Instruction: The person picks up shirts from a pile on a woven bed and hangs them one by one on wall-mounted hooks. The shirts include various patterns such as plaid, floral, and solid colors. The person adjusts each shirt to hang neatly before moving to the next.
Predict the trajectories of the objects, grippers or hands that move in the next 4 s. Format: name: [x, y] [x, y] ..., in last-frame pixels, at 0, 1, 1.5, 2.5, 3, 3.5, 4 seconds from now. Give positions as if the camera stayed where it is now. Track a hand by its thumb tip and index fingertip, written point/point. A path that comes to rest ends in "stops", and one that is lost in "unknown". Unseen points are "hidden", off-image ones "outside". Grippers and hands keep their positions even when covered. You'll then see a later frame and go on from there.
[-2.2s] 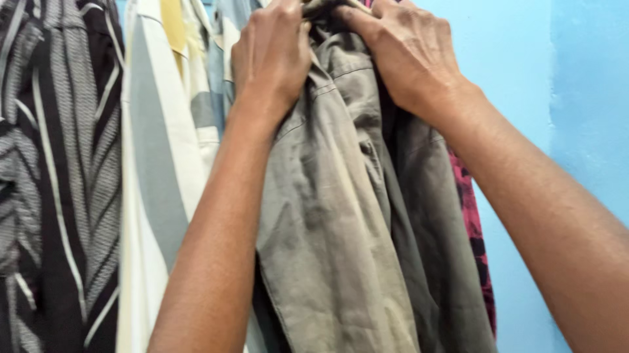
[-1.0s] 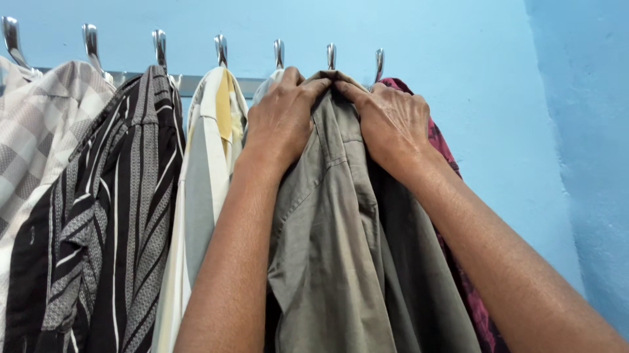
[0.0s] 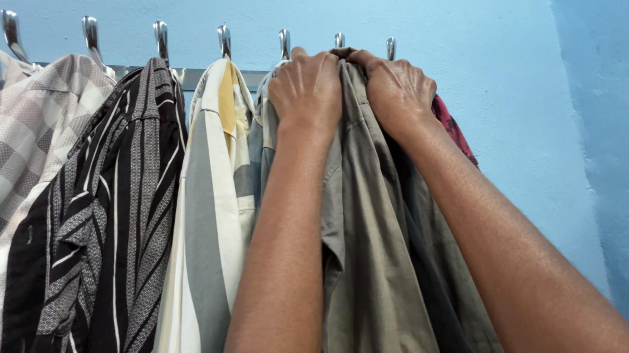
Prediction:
olive grey solid shirt: [383, 235] [372, 250] [386, 259] outside outside outside outside
left hand: [321, 80]/[326, 69] [346, 97]/[331, 98] [341, 136]/[324, 102] [317, 184]/[310, 140] [300, 293]/[332, 249] outside unknown
right hand: [383, 71]/[355, 58] [353, 113]/[360, 89] [374, 111]/[379, 100] [410, 191]/[414, 123] [435, 256]/[405, 200] [414, 282]/[406, 272] outside

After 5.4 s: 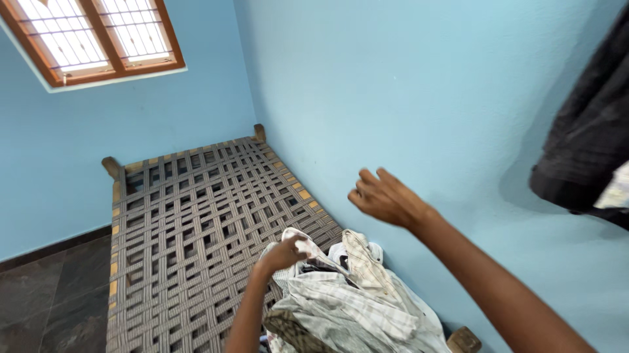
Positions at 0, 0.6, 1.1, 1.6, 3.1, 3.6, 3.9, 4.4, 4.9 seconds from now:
white and grey plaid shirt: [359, 304] [329, 278] [353, 297] [353, 289] [360, 253] [365, 247] [379, 254] [411, 276] outside
left hand: [308, 256]/[305, 239] [296, 270]/[297, 266] [291, 280]/[290, 280] [300, 260]/[308, 262] [350, 215]/[353, 218] [367, 207]/[371, 216] [393, 210]/[394, 221] [421, 246]/[430, 233] [558, 302]/[581, 280]
right hand: [365, 195]/[364, 194] [349, 255]/[349, 255] [328, 289]/[327, 288] [328, 274]/[329, 265] [379, 215]/[385, 232] [392, 211]/[396, 222] [414, 208]/[425, 230] [451, 231]/[469, 254] outside

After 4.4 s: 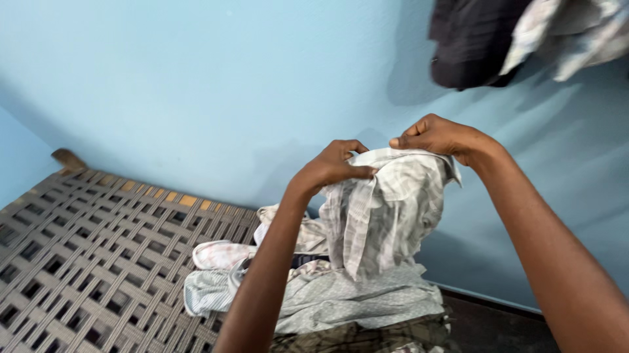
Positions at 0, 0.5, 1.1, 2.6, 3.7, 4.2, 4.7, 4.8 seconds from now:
white and grey plaid shirt: [383, 211] [538, 237] outside hidden hidden hidden hidden hidden
left hand: [374, 177]/[369, 160] [544, 151]/[555, 120] outside unknown
right hand: [390, 147]/[414, 158] [599, 150]/[570, 112] outside unknown

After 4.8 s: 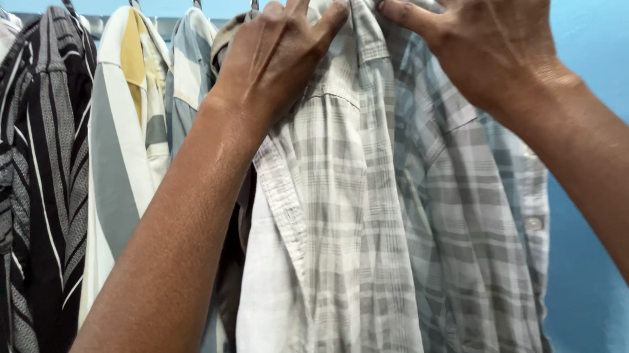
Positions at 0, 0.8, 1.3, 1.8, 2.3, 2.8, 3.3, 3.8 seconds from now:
white and grey plaid shirt: [388, 196] [343, 150] [341, 151] [342, 151] [351, 155] [351, 156] [358, 147] [357, 151]
left hand: [307, 31]/outside [270, 28]/outside [267, 28]/outside [287, 20]/[286, 19] [295, 11]/[292, 34] [310, 25]/[301, 40] [322, 35]/[307, 26] [323, 53]/[310, 28]
right hand: [430, 8]/[404, 14] [362, 3]/outside [356, 16]/outside [336, 29]/[336, 2] [339, 30]/[340, 3] [334, 35]/[346, 10] [334, 37]/[346, 22] [363, 26]/outside

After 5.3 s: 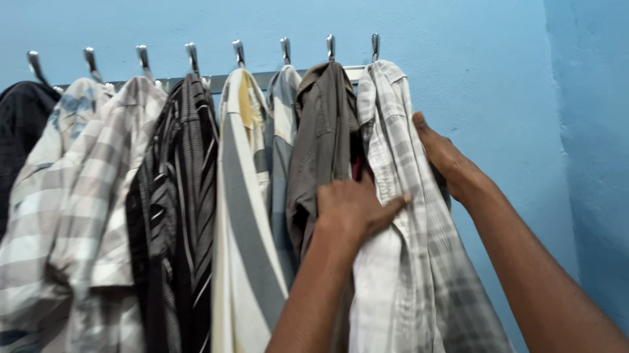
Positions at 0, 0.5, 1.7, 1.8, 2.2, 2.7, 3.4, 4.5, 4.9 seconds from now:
white and grey plaid shirt: [408, 226] [413, 230] [482, 329] stops
left hand: [412, 200]/[362, 201] outside/[357, 343] unknown
right hand: [416, 118]/[416, 135] [422, 250]/[462, 201] outside outside outside unknown

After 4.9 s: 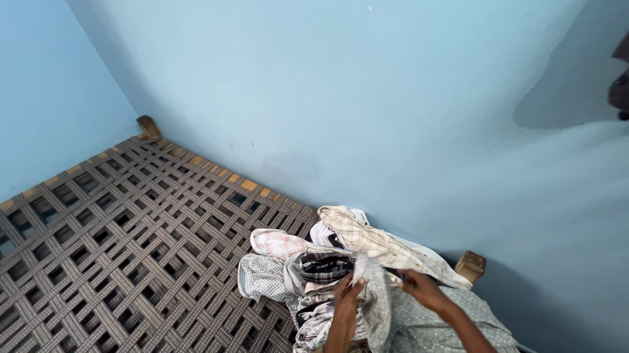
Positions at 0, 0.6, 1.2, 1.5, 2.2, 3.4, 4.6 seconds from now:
grey shirt with small white pattern: [423, 319] [462, 321] [598, 318] outside outside outside hidden
left hand: [363, 280]/[352, 271] [425, 270]/[425, 265] outside outside unknown
right hand: [396, 283]/[394, 271] [457, 266]/[449, 247] outside outside unknown

